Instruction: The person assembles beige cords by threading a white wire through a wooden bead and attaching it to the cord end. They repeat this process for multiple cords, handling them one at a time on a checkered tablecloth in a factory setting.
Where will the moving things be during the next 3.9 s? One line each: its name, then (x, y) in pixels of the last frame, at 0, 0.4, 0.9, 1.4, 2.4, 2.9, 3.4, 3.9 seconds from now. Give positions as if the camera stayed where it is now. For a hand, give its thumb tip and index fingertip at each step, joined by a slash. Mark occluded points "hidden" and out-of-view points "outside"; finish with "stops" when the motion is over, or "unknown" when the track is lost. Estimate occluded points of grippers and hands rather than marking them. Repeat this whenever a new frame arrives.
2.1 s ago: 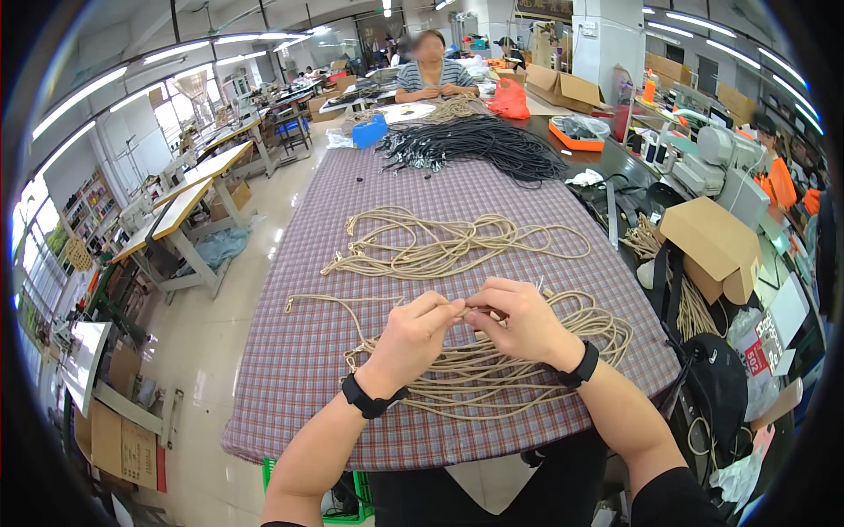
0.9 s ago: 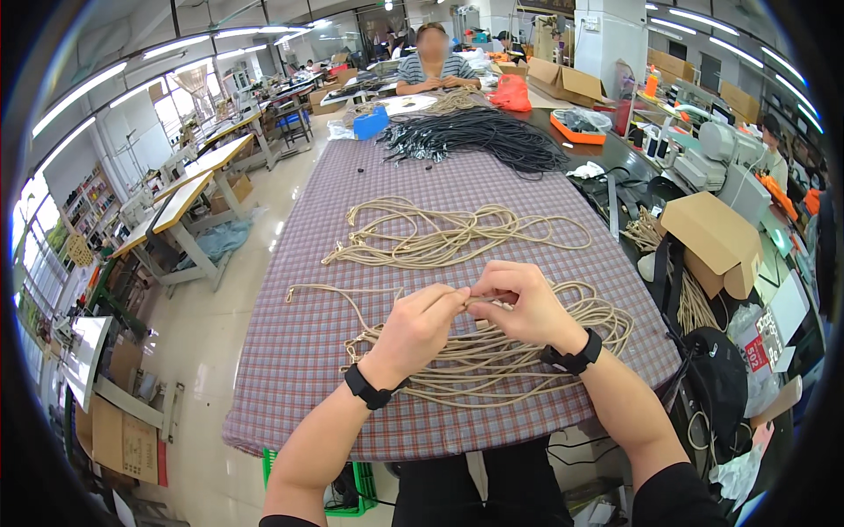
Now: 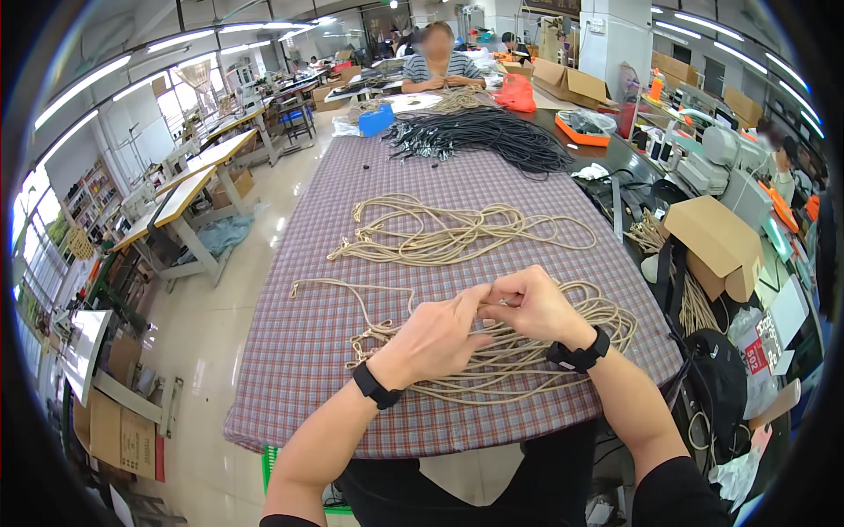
beige cord with metal clasps: (361, 302) (388, 291) (384, 288) (393, 288) (378, 297) (392, 304) (463, 299) (464, 306)
white threading wire: (498, 302) (498, 304) (488, 304) (488, 301) (490, 281) (478, 290) (554, 263) (489, 294)
wooden bead: (483, 303) (486, 304) hidden hidden (462, 300) (477, 300) (476, 293) (470, 303)
left hand: (486, 324)/(489, 291) (482, 309)/(482, 300) (479, 320)/(466, 317) (477, 319)/(466, 319) (456, 299)/(444, 306) (469, 316)/(459, 315) (462, 308)/(450, 309) (466, 311)/(457, 309)
right hand: (485, 313)/(495, 311) (480, 310)/(492, 304) (485, 305)/(489, 306) (486, 307)/(491, 307) (514, 275)/(518, 275) (493, 283)/(494, 284) (555, 246)/(557, 241) (483, 301)/(490, 291)

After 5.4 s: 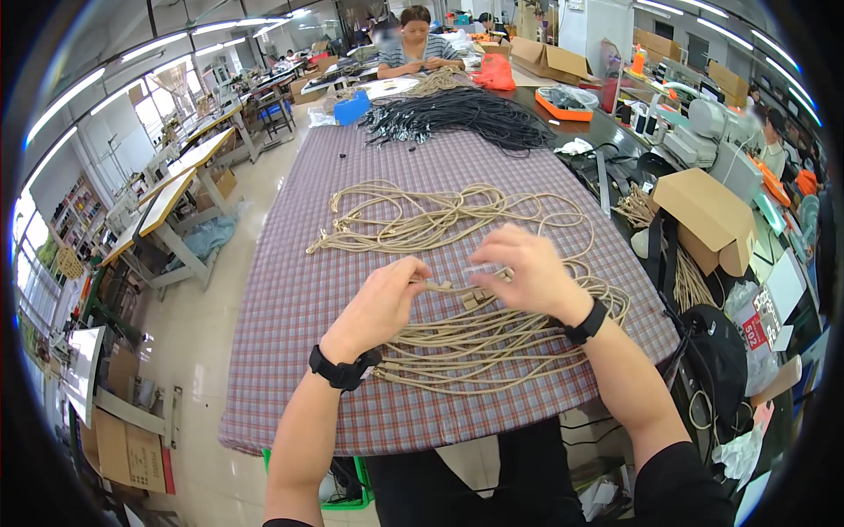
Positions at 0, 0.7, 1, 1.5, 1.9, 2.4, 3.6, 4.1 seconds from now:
beige cord with metal clasps: (462, 290) (433, 290) (435, 277) (444, 271) (477, 269) (480, 272) (463, 274) (465, 278)
white threading wire: (485, 269) (470, 276) (475, 263) (486, 252) (478, 258) (493, 260) (482, 267) (491, 269)
wooden bead: (446, 286) (452, 284) (455, 270) (459, 266) (457, 273) (460, 275) (444, 272) (455, 277)
left hand: (422, 283)/(425, 271) (443, 292)/(442, 285) (444, 282)/(441, 280) (442, 278)/(442, 281) (445, 280)/(451, 281) (453, 286)/(457, 276) (439, 270)/(440, 273) (435, 272)/(433, 279)
right hand: (479, 273)/(483, 261) (462, 291)/(466, 279) (464, 277)/(468, 269) (471, 274)/(469, 255) (464, 278)/(466, 262) (466, 280)/(465, 271) (460, 288)/(460, 276) (467, 281)/(469, 276)

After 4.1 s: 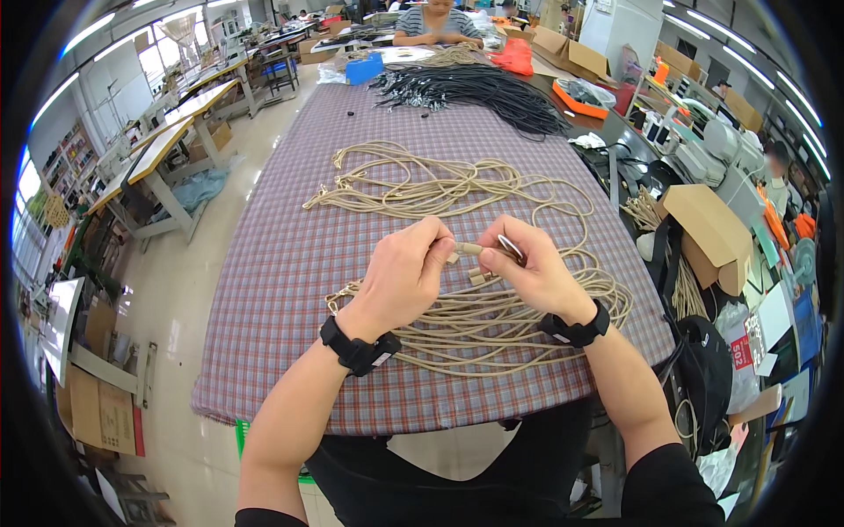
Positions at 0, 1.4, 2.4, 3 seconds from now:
beige cord with metal clasps: (480, 252) (480, 251) (458, 245) (465, 246)
white threading wire: (508, 245) (483, 232) (466, 232) (466, 232)
left hand: (450, 241)/(446, 248) (440, 257)/(451, 222) (431, 250)/(443, 226) (434, 254)/(449, 228)
right hand: (482, 255)/(483, 250) (469, 256)/(468, 252) (463, 258)/(468, 254) (462, 260)/(472, 256)

